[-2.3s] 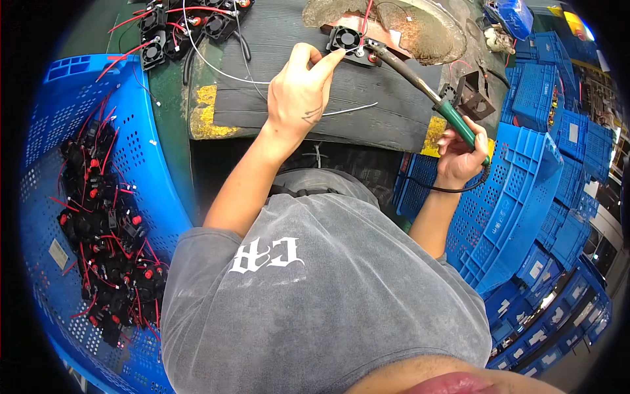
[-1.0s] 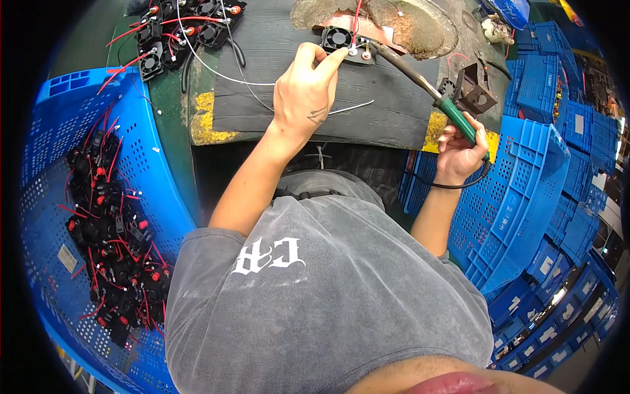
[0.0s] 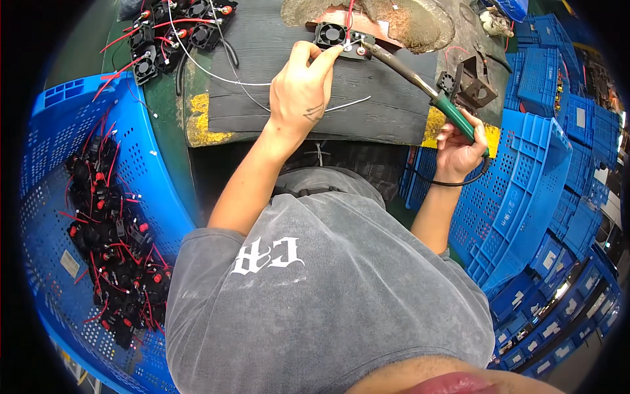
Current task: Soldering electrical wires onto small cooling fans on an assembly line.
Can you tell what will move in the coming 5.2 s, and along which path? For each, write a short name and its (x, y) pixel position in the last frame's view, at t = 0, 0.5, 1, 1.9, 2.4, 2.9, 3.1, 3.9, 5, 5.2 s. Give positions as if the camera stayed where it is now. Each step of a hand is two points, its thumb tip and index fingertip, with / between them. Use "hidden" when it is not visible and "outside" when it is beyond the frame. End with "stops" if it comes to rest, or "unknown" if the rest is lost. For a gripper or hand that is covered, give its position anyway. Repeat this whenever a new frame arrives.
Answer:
green-handled soldering iron: (433, 95) (434, 95) (434, 94) (435, 92) (434, 89) (435, 91) (436, 93) (441, 102) (477, 167) (470, 162)
silver solder wire: hidden hidden hidden (218, 75) (218, 72) (217, 75) (215, 76) (210, 88) (193, 92) (193, 92)
black fan assembly with red wires: (345, 40) (345, 40) (345, 40) (345, 40) (345, 40) (345, 40) (345, 40) (345, 40) (343, 45) (346, 58)

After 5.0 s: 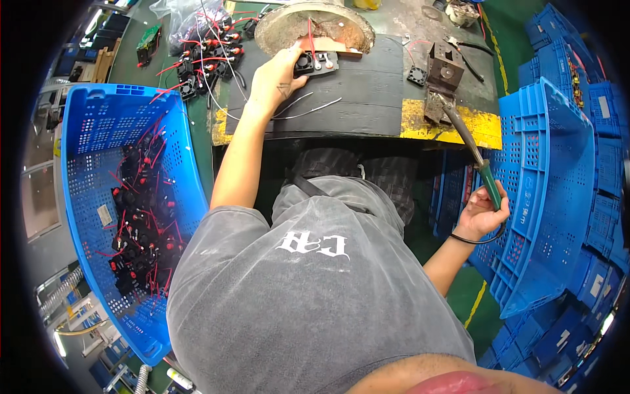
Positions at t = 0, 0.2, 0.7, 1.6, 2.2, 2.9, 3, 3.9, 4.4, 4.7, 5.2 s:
green-handled soldering iron: (476, 158) (470, 154) (456, 127) (405, 105) (405, 102) (379, 71) (379, 74) (378, 68) (378, 70) (371, 74) (372, 77)
black fan assembly with red wires: (316, 63) (315, 71) (213, 120) (233, 6) (254, 8) (247, 8) stops
black fan assembly with red wires: hidden hidden hidden hidden hidden hidden hidden (115, 144) (96, 165) (153, 123) (239, 110)
left hand: (303, 76)/(301, 50) (301, 85)/(303, 59) (206, 140)/(202, 108) (237, 14)/outside (251, 16)/(242, 5) (164, 136)/(160, 131) (155, 149)/(149, 143) (116, 143)/(109, 144) (102, 157)/(93, 160) (130, 132)/(135, 125) (232, 124)/(241, 96)
right hand: (507, 199)/(496, 180) (500, 201)/(489, 180) (495, 168)/(480, 149) (459, 145)/(441, 128) (456, 139)/(437, 121) (430, 108)/(408, 92) (426, 109)/(404, 90) (423, 107)/(403, 87) (423, 109)/(402, 88) (421, 112)/(399, 90) (419, 116)/(396, 94)

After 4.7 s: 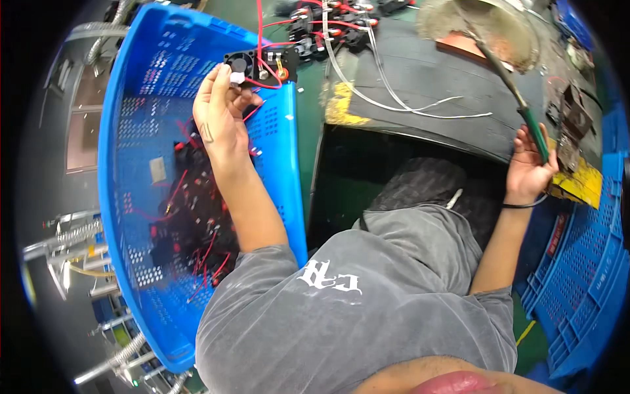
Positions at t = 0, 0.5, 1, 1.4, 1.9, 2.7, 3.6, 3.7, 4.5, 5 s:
green-handled soldering iron: (516, 96) (518, 100) (514, 99) (517, 99) (539, 130) (553, 159) (547, 159) stops
black fan assembly with red wires: (261, 67) (388, 86) (409, 101) (412, 123) (456, 97) (473, 60) (475, 61) (476, 62) stops
left hand: (225, 69)/(232, 64) (381, 98)/(390, 70) (395, 72)/(408, 78) (416, 97)/(422, 105) (473, 75)/(480, 63) (482, 44)/(473, 31) (481, 42)/(478, 22) (480, 43)/(479, 22) (464, 69)/(480, 58) (460, 69)/(477, 56)
right hand: (554, 152)/(540, 122) (554, 156)/(538, 126) (551, 154)/(535, 124) (552, 157)/(537, 127) (561, 195)/(554, 164) (566, 228)/(565, 196) (566, 224)/(561, 191) stops

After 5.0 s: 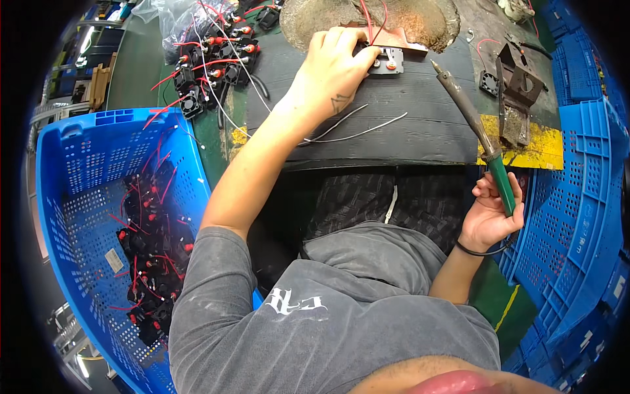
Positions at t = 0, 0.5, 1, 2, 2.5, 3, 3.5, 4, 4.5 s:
green-handled soldering iron: (484, 140) (485, 140) (484, 137) (481, 119) (479, 103) (478, 99) (482, 99) (483, 92) (486, 92)
silver solder wire: (231, 122) (231, 122) (231, 122) (239, 83) (242, 86) (245, 88) stops
left hand: (360, 69)/(377, 48) (364, 70)/(376, 47) (346, 106)/(344, 87) (357, 73)/(361, 60) (351, 76)/(361, 61) (358, 72)/(362, 57) stops
right hand: (522, 206)/(510, 170) (523, 206)/(510, 170) (523, 203)/(509, 167) (544, 183)/(520, 143) (548, 161)/(521, 124) (551, 151)/(519, 117) (555, 150)/(523, 116) (556, 136)/(523, 104) (558, 132)/(523, 103)

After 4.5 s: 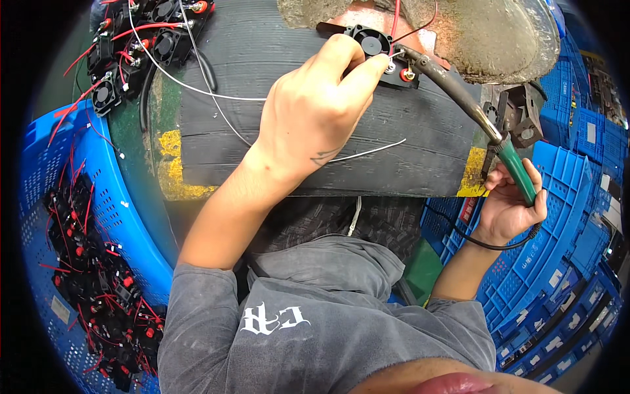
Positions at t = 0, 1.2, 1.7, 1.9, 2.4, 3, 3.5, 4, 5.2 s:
left hand: (359, 77)/(383, 59) (364, 74)/(374, 61) (370, 82)/(382, 68) (373, 86)/(386, 69) (365, 87)/(384, 74) unknown
right hand: (546, 196)/(524, 157) (549, 188)/(527, 152) (548, 200)/(530, 161) (544, 199)/(525, 161) (542, 198)/(523, 161) (543, 199)/(523, 162) (542, 192)/(522, 156) (543, 191)/(522, 153) (556, 210)/(535, 166)

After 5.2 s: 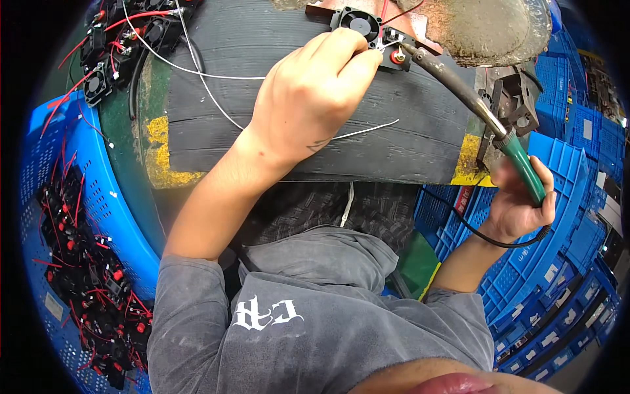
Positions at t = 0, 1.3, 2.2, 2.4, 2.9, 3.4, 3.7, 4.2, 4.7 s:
silver solder wire: (187, 71) (189, 70) (190, 70) (197, 68) (201, 65) (197, 71) (200, 68) (194, 72) (191, 72)
right hand: (555, 200)/(533, 154) (561, 195)/(538, 148) (557, 187)/(534, 142) (558, 187)/(535, 142) (553, 187)/(532, 143) (553, 188)/(531, 144) (554, 187)/(532, 143) (556, 190)/(534, 146) (555, 195)/(532, 153)

